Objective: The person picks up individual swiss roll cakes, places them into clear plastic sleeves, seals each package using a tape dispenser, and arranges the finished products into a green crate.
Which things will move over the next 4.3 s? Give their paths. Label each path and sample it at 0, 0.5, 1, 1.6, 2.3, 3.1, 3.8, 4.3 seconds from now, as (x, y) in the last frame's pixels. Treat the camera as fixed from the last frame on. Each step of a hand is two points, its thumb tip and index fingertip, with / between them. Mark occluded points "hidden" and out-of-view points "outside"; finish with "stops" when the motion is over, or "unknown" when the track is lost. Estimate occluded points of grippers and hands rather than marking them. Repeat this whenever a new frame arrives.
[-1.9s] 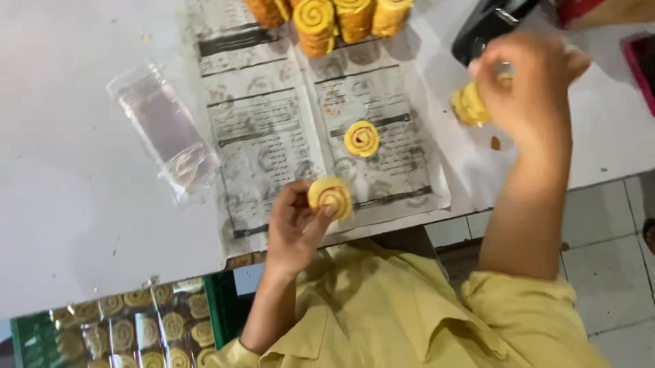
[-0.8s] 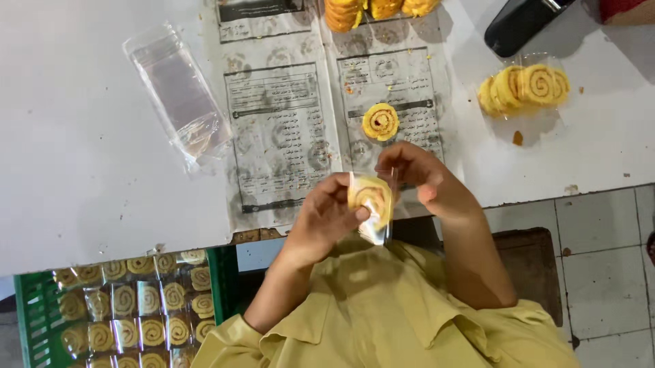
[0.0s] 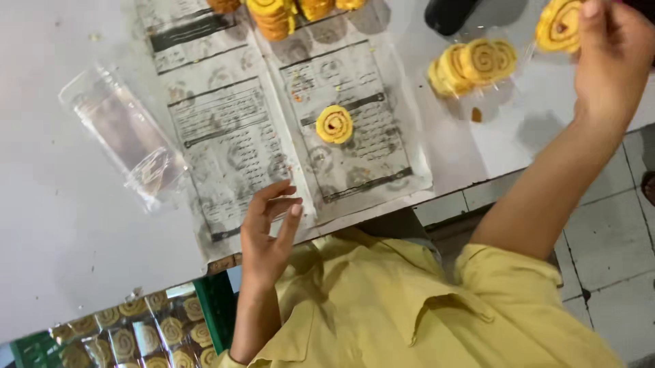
wrapped swiss roll slice: (561, 25) (500, 47) (498, 52) stops
clear plastic sleeve: hidden hidden hidden hidden hidden hidden (158, 177) (216, 262)
left hand: (295, 207)/(286, 187) (310, 195)/(303, 174) (308, 195)/(306, 175) (237, 205)/(234, 156) (189, 197)/(187, 177) (184, 183)/(186, 180) (191, 184)/(182, 197) (191, 296)/(220, 249)
right hand: outside/(581, 31) (507, 28)/(504, 24) (520, 11)/(526, 4) (382, 214)/(285, 211) (314, 234)/(283, 147) (332, 235)/(295, 159) (346, 239)/(298, 171) (290, 248)/(271, 188)

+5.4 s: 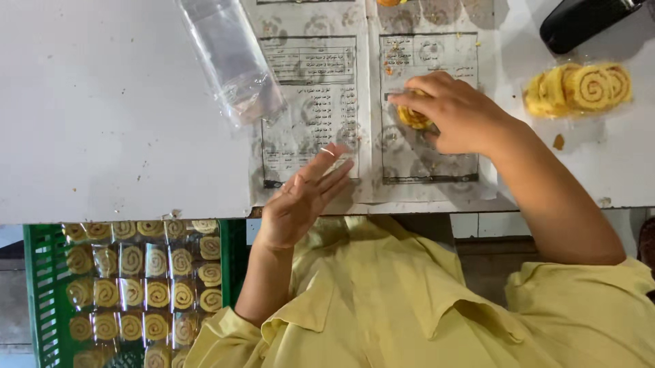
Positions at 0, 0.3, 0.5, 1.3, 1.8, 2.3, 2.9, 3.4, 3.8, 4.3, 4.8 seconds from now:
swiss roll slice: (413, 110) (419, 110) (423, 104) (366, 163) (372, 167) (376, 173) (375, 184) (374, 187) (381, 192) (384, 195) (371, 139)
clear plastic sleeve: (322, 169) (329, 171) (330, 162) (356, 172) (365, 172) (372, 177) (391, 181) (391, 180) (381, 194) (384, 197) (372, 141)
left hand: (301, 179)/(332, 153) (308, 177)/(334, 145) (310, 179)/(336, 138) (320, 169)/(351, 140) (287, 159)/(357, 149) (329, 182)/(360, 157) (367, 194)/(363, 169) (373, 198)/(361, 167) (383, 209)/(371, 176) (394, 223)/(381, 178) (366, 149)/(351, 139)
right hand: (445, 130)/(395, 99) (426, 136)/(406, 99) (425, 131)/(421, 90) (396, 168)/(413, 123) (434, 139)/(413, 170) (440, 138)/(419, 173) (438, 153)/(419, 185) (413, 187)/(419, 203) (376, 219)/(399, 224) (362, 260)/(397, 223) (377, 158)/(372, 154)

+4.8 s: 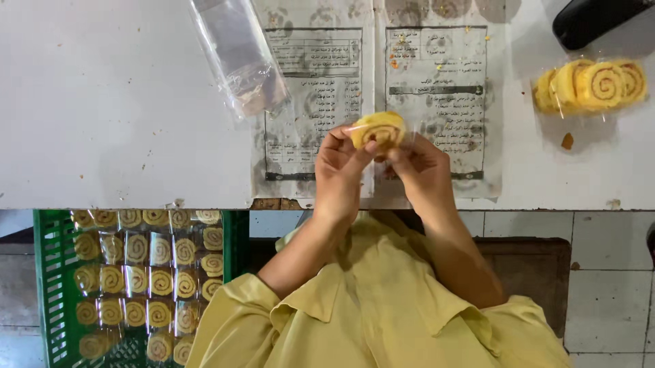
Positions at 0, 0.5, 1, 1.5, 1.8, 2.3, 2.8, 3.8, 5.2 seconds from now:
swiss roll slice: (378, 133) (387, 164) (374, 150) (348, 146) (328, 141) (329, 145) (384, 144) (429, 165) (503, 85)
clear plastic sleeve: (379, 135) (387, 164) (375, 155) (348, 149) (330, 144) (330, 147) (384, 150) (429, 174) (503, 96)
left hand: (372, 142)/(358, 132) (385, 175)/(385, 155) (378, 160)/(368, 147) (352, 153)/(344, 140) (328, 148)/(316, 142) (330, 151)/(320, 143) (384, 144)/(372, 135) (422, 168)/(408, 158) (483, 98)/(469, 91)
right hand: (383, 152)/(378, 148) (400, 170)/(396, 162) (399, 154)/(392, 147) (431, 145)/(449, 126) (409, 139)/(435, 120) (438, 128)/(452, 123) (458, 122)/(455, 101) outside (599, 13)/(589, 30)

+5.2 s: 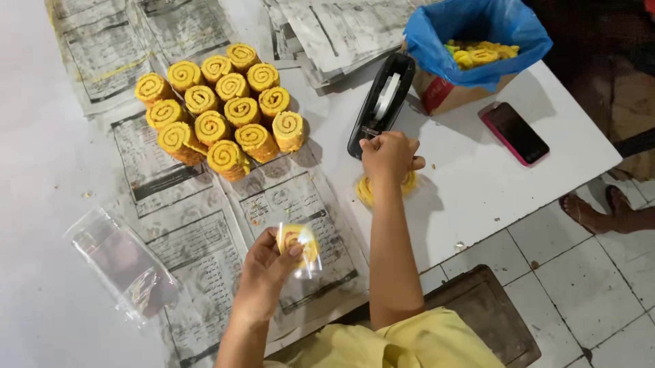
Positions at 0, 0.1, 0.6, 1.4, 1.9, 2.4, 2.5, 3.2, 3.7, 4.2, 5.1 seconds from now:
swiss roll slice: (297, 244) (303, 240) (309, 217) (252, 264) (234, 273) (274, 266) (298, 262) (410, 169) stops
clear plastic sleeve: (300, 250) (305, 245) (309, 217) (253, 266) (234, 274) (274, 264) (298, 261) (409, 167) stops
left hand: (299, 248)/(292, 243) (303, 242)/(298, 236) (317, 223)/(299, 209) (253, 270)/(250, 255) (244, 280)/(236, 262) (264, 267)/(277, 255) (300, 267)/(294, 251) (302, 262)/(303, 243) (332, 337)/(323, 286) (185, 364)/(148, 298) (162, 307)/(161, 299)
right hand: (366, 144)/(365, 155) (369, 147)/(366, 156) (354, 208)/(356, 210) (267, 272)/(284, 282) (248, 270)/(266, 276) (300, 258)/(292, 255) (320, 264)/(315, 257) (419, 164)/(419, 161) (321, 242)/(303, 218) (266, 291)/(197, 312) (347, 278)/(300, 305)

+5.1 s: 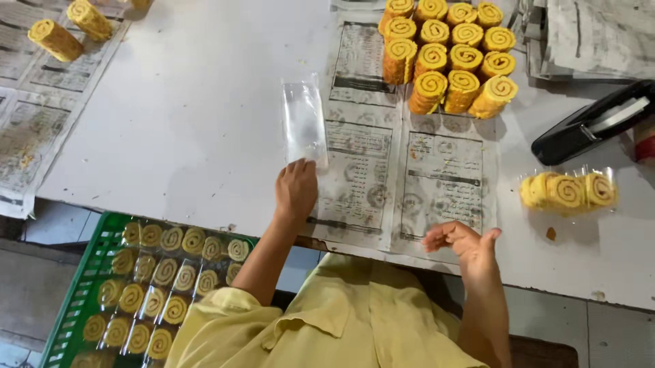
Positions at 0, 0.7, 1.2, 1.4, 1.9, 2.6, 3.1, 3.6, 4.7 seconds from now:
clear plastic sleeve: (304, 128) (280, 179) (345, 219) (345, 207) (345, 183) (355, 160) (343, 157) hidden hidden
left hand: (309, 172)/(312, 166) (286, 202)/(278, 200) (322, 214)/(359, 202) (325, 200)/(360, 187) (330, 181)/(362, 170) (330, 158)/(359, 145) (345, 164)/(350, 159) (387, 137)/(367, 97) (435, 115)/(417, 84)
right hand: (504, 233)/(427, 235) (431, 219)/(396, 222) (392, 225)/(393, 205) (431, 190)/(437, 183) (420, 101)/(406, 91) (406, 120)/(398, 109) (460, 157)/(468, 146) (503, 166)/(517, 158) (506, 183)/(513, 176)

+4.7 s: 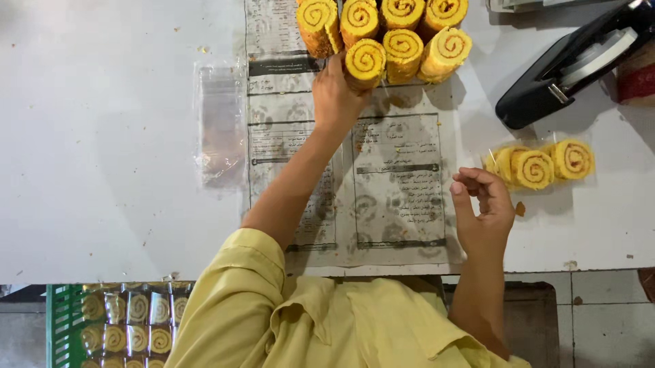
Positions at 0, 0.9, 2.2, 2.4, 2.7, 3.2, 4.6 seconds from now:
clear plastic sleeve: hidden hidden hidden (258, 139) (251, 146) (254, 243) (329, 285)
tall stack of swiss roll slices: (364, 64) (385, 162) stops
left hand: (375, 90)/(344, 57) (383, 198)/(354, 129) (122, 235)/(114, 205) (129, 244)/(128, 216) (145, 239)/(143, 211) (244, 262)/(291, 208) (307, 282)/(346, 245)
right hand: (456, 184)/(464, 173) (466, 196)/(471, 177) (263, 165)/(268, 147) (253, 137)/(261, 126) (252, 144)/(260, 147) (250, 234)/(250, 230) (414, 237)/(417, 194)

